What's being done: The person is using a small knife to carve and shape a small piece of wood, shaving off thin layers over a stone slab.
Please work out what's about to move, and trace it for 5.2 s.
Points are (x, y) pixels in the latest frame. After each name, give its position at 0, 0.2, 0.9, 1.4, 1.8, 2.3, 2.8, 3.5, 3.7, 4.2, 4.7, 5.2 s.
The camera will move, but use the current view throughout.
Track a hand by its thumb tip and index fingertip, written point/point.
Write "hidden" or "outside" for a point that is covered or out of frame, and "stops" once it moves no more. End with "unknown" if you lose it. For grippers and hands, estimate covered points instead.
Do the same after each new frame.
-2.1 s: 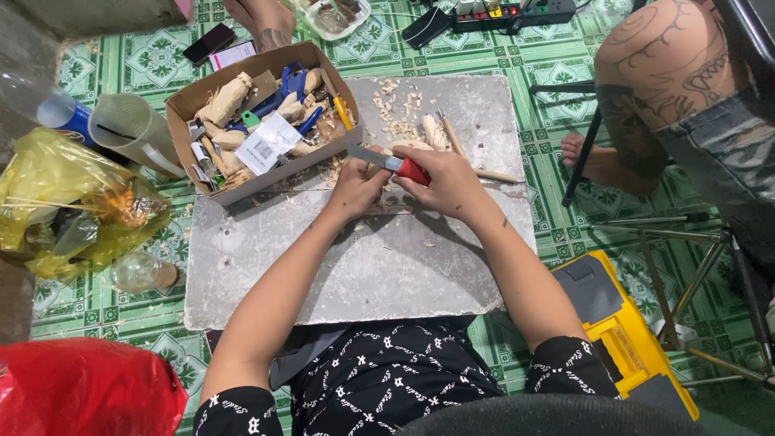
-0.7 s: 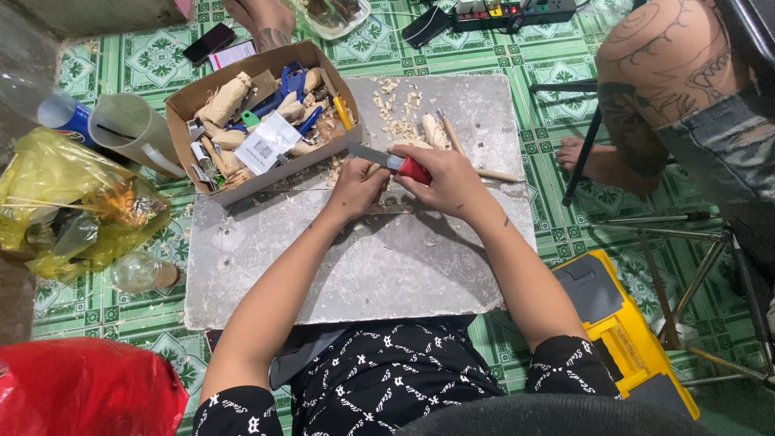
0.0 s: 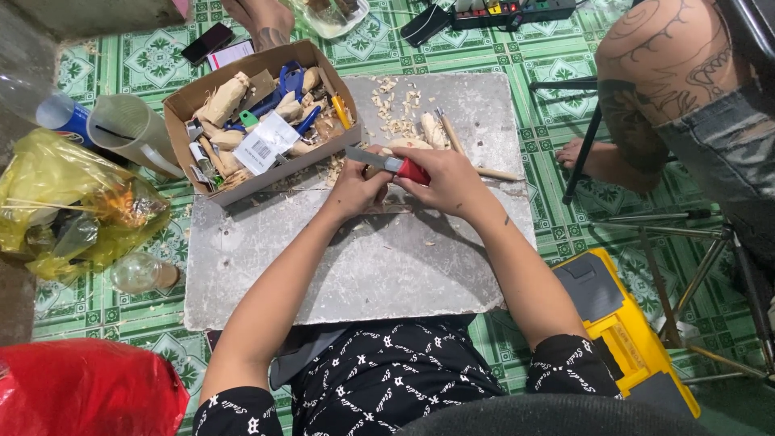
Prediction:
left hand: (388, 177)/(395, 170) (391, 176)/(396, 168) (396, 173)/(394, 165) (407, 173)/(387, 170) (411, 168)/(382, 170) (402, 168)/(383, 160) (405, 179)/(390, 168) (407, 171)/(381, 165) (407, 164)/(375, 160) (397, 159)/(383, 159) (400, 174)/(390, 161) (404, 175)/(388, 167)
right hand: (402, 180)/(395, 151) (402, 182)/(393, 151) (406, 184)/(395, 154) (405, 181)/(396, 146) (409, 178)/(401, 141) (408, 175)/(402, 139) (403, 186)/(393, 152) (400, 174)/(391, 142) (400, 169)/(394, 136) (405, 174)/(397, 134) (405, 185)/(392, 147) (405, 183)/(393, 146)

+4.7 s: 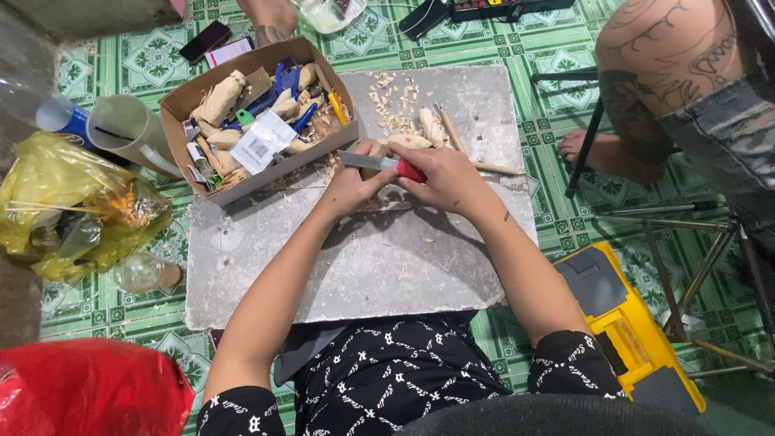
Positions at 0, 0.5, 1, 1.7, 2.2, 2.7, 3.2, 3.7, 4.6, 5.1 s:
red-handled carving knife: (385, 163) (387, 165) (387, 159) (390, 151) (385, 168) (385, 168) (387, 163) (396, 142) (391, 155) (386, 162)
small pale piece of wood: (373, 159) (377, 155) (373, 152) (367, 161) (372, 162) (375, 159) (373, 153) (356, 149) (372, 167) (370, 168)
left hand: (399, 170)/(390, 158) (403, 171)/(387, 164) (406, 167)/(382, 160) (402, 163)/(380, 165) (399, 174)/(386, 164) (401, 175)/(380, 169) (406, 171)/(381, 166) (398, 150)/(368, 159) (389, 164)/(392, 168) (394, 175)/(389, 162)
right hand: (405, 182)/(390, 144) (405, 180)/(391, 143) (406, 177)/(394, 139) (405, 172)/(398, 134) (401, 183)/(391, 152) (401, 183)/(389, 146) (405, 180)/(393, 144) (409, 164)/(409, 127) (404, 174)/(398, 140) (402, 180)/(393, 147)

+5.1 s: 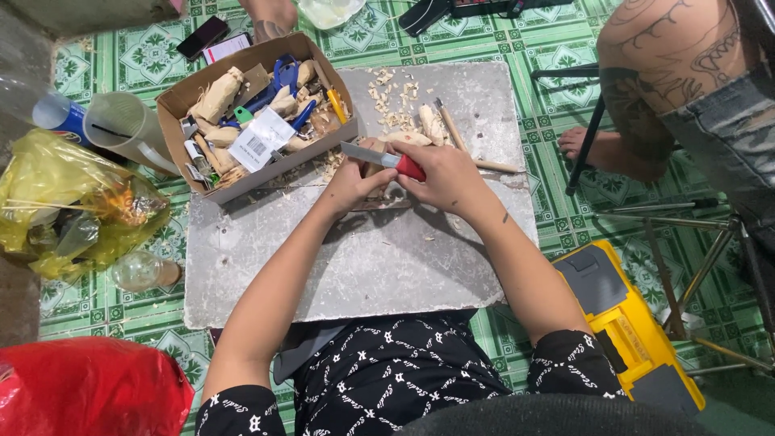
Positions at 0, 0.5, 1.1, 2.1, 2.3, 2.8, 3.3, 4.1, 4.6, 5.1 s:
left hand: (394, 171)/(389, 158) (399, 178)/(388, 164) (403, 175)/(385, 161) (403, 163)/(381, 162) (403, 166)/(382, 161) (404, 168)/(384, 166) (403, 171)/(387, 168) (405, 172)/(379, 174) (406, 169)/(384, 167) (384, 147)/(378, 169)

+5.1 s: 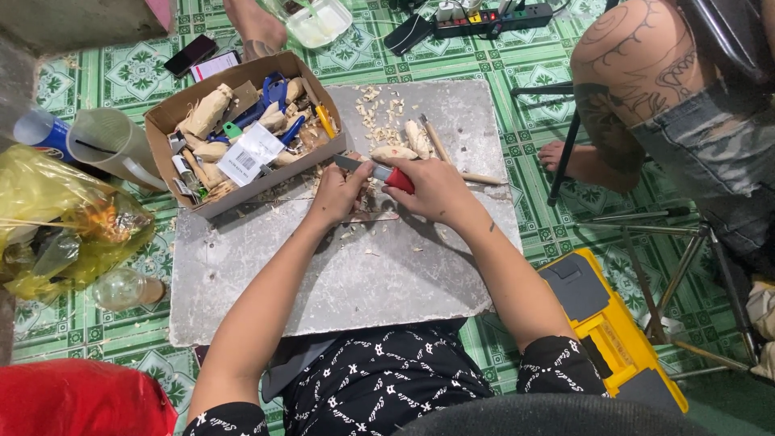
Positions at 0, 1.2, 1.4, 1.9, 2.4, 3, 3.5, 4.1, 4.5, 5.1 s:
left hand: (369, 161)/(363, 183) (370, 165)/(366, 182) (370, 166)/(367, 182) (371, 167)/(366, 182) (372, 167)/(367, 183) (385, 180)/(371, 175) (386, 183)/(368, 178) (391, 177)/(368, 180) (380, 168)/(360, 175) (372, 167)/(370, 173)
right hand: (391, 191)/(387, 162) (398, 189)/(389, 157) (403, 188)/(389, 157) (398, 192)/(389, 163) (393, 193)/(388, 165) (392, 192)/(384, 162) (397, 192)/(385, 158) (397, 190)/(391, 152) (400, 179)/(402, 144) (396, 182)/(394, 146)

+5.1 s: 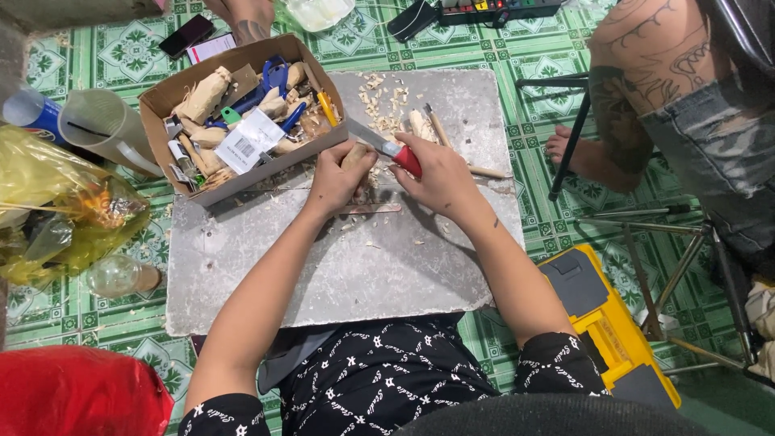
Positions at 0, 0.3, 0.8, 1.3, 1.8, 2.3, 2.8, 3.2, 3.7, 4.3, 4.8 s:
red-handled carving knife: (387, 147) (382, 154) (375, 171) (378, 166) (382, 157) stops
left hand: (374, 156)/(372, 162) (377, 161)/(371, 167) (391, 178)/(375, 173) (396, 174)/(372, 173) (399, 163)/(369, 162) (390, 161)/(367, 158) (367, 146)/(366, 149) (371, 147)/(371, 163) (372, 143)/(377, 157) (373, 143)/(378, 150) (394, 168)/(384, 151)
right hand: (399, 173)/(397, 135) (395, 175)/(388, 138) (392, 189)/(379, 149) (396, 180)/(385, 141) (395, 175)/(390, 136) (398, 179)/(391, 142) (398, 181)/(391, 145) (394, 180)/(389, 145) (399, 180)/(392, 145) stops

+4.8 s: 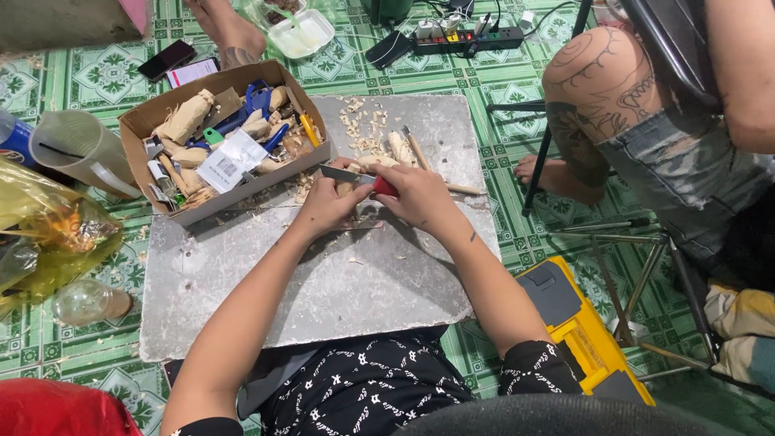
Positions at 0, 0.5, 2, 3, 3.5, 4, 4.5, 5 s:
red-handled carving knife: (363, 179) (363, 180) (360, 181) (363, 182) (363, 184) (362, 182) (368, 168) (372, 163)
left hand: (372, 188)/(362, 172) (371, 194)/(365, 173) (377, 184)/(352, 214) (371, 193)/(355, 185) (372, 189)/(359, 187) (377, 191)/(357, 190) (371, 179)/(347, 186) (358, 174)/(351, 184)
right hand: (380, 199)/(373, 168) (378, 198)/(373, 166) (378, 198)/(368, 163) (382, 200)/(373, 167) (379, 201)/(369, 167) (381, 199)/(371, 164) (382, 188)/(378, 154) (381, 184)/(381, 150)

